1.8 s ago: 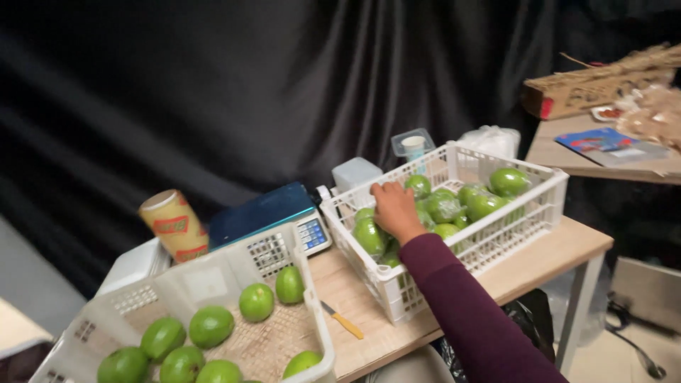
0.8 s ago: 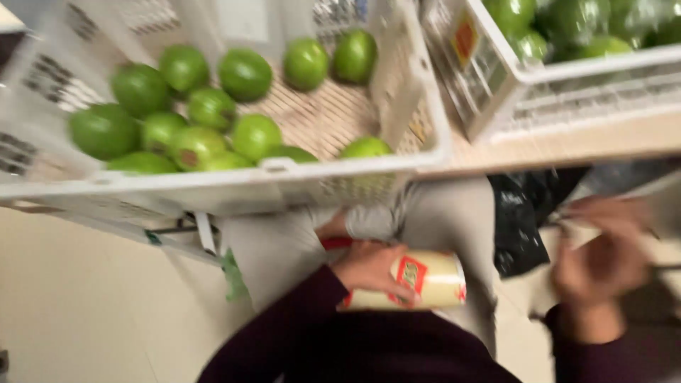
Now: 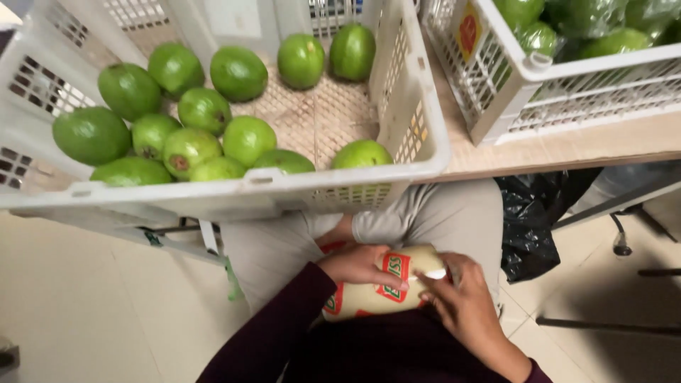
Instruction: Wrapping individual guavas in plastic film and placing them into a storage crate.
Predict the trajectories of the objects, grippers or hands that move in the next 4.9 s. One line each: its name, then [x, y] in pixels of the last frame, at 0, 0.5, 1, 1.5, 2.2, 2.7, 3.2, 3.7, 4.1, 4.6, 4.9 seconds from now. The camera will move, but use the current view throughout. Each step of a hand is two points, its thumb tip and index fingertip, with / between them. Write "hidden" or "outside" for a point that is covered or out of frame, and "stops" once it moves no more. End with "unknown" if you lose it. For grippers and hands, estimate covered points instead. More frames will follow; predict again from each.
left hand: [407, 290]/[391, 273] [396, 293]/[386, 252] [397, 292]/[386, 249] [397, 291]/[388, 253] [396, 291]/[386, 254] [397, 292]/[387, 254] stops
right hand: [426, 296]/[419, 273] [418, 297]/[424, 273] [417, 297]/[423, 269] [420, 293]/[430, 267] [417, 292]/[427, 276] [417, 293]/[425, 270] [416, 292]/[427, 275] [419, 293]/[428, 277] [427, 289]/[433, 269] stops

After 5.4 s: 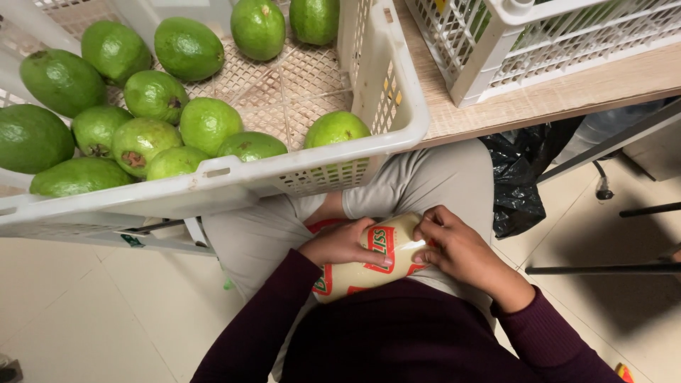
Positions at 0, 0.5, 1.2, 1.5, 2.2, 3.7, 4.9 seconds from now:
right hand: [415, 261]/[423, 240] [417, 261]/[425, 239] [417, 259]/[425, 233] [417, 259]/[426, 240] [416, 260]/[426, 238] [415, 260]/[425, 239] [422, 237]/[423, 236]

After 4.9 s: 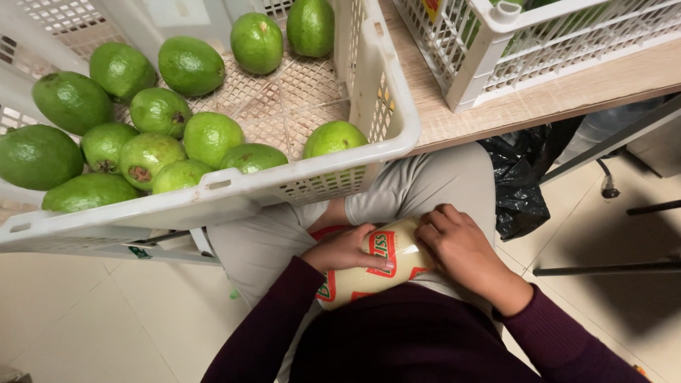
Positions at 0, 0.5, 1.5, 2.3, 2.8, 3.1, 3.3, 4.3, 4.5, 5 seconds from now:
plastic film roll with red labels: [376, 263] [377, 263] [388, 248] [387, 246] [374, 259] [366, 261] [366, 261] [362, 262] [363, 261] [367, 250]
left hand: [394, 271]/[383, 238] [396, 272]/[383, 237] [384, 265]/[381, 233] [376, 270]/[376, 250] [397, 282]/[380, 240] [390, 287]/[374, 229] [390, 286]/[374, 228] [394, 268]/[390, 260] [396, 269]/[394, 264] [403, 258]/[393, 241]
right hand: [423, 241]/[424, 240] [425, 243]/[429, 244] [407, 260]/[415, 234] unknown

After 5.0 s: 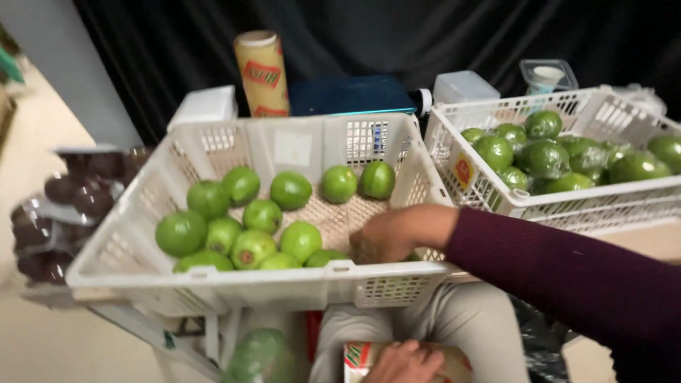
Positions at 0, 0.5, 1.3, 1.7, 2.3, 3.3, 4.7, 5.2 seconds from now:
plastic film roll with red labels: [408, 364] [411, 368] [423, 350] [437, 351] [442, 360] [438, 325] [448, 333] [448, 333]
round light green guava: [402, 256] [380, 256] [515, 341] [519, 352] [469, 340] [462, 357] [451, 376] [446, 374]
left hand: [443, 377]/[432, 358] outside/[436, 365] [427, 359]/[425, 354] outside/[459, 375] outside [489, 368]/[496, 369] [478, 343]/[477, 344] [463, 342]/[464, 343]
right hand: [362, 270]/[359, 256] [388, 273]/[361, 256] [543, 341]/[507, 328] [560, 346]/[505, 331] [489, 365]/[475, 310] outside/[438, 350] [510, 335]/[508, 336] [487, 341]/[485, 329]

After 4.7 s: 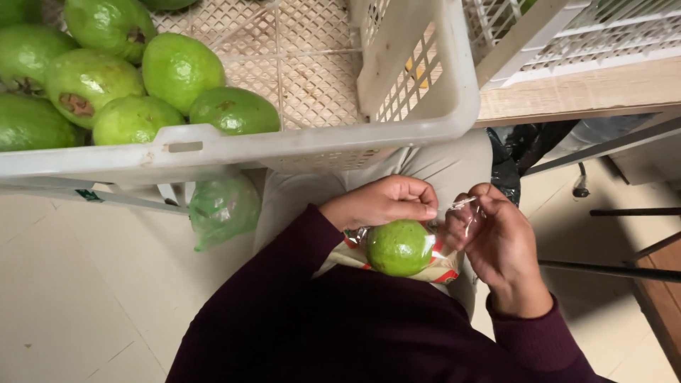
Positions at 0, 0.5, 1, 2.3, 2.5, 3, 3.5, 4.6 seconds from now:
plastic film roll with red labels: [394, 259] [394, 259] [394, 259] [394, 259] [394, 259] [394, 259] [402, 258] [394, 241]
round light green guava: [399, 247] [395, 241] [388, 237] [417, 235] [413, 229] [401, 231] [411, 221] [398, 212]
left hand: [438, 215]/[437, 214] [422, 209]/[422, 209] [419, 200]/[423, 199] [391, 163]/[416, 179] [415, 273]/[417, 195] [423, 228]/[413, 210] [408, 271]/[401, 184] [412, 232]/[389, 189]
right hand: [480, 203]/[478, 204] [450, 203]/[451, 190] [373, 264]/[365, 232] [425, 240]/[393, 200] [423, 222]/[397, 190] [413, 297]/[390, 204] [421, 235]/[405, 186] [452, 149]/[443, 152]

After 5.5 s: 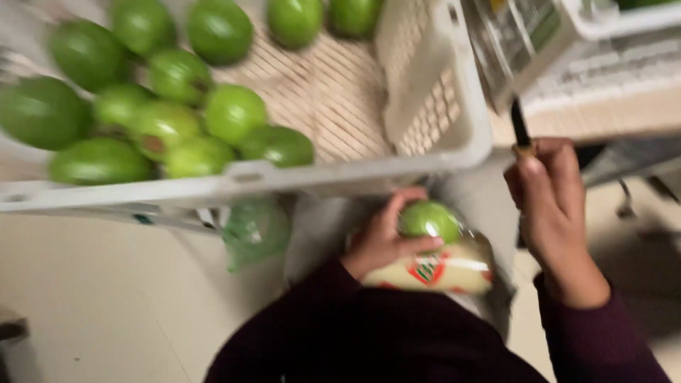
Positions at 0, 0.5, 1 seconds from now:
small knife with yellow handle: [522, 138] [495, 285] [466, 286]
left hand: [436, 243]/[424, 199] [440, 260]/[434, 201] [437, 261]/[430, 202]
right hand: [531, 159]/[528, 159] [510, 304]/[498, 280] [487, 313]/[480, 287]

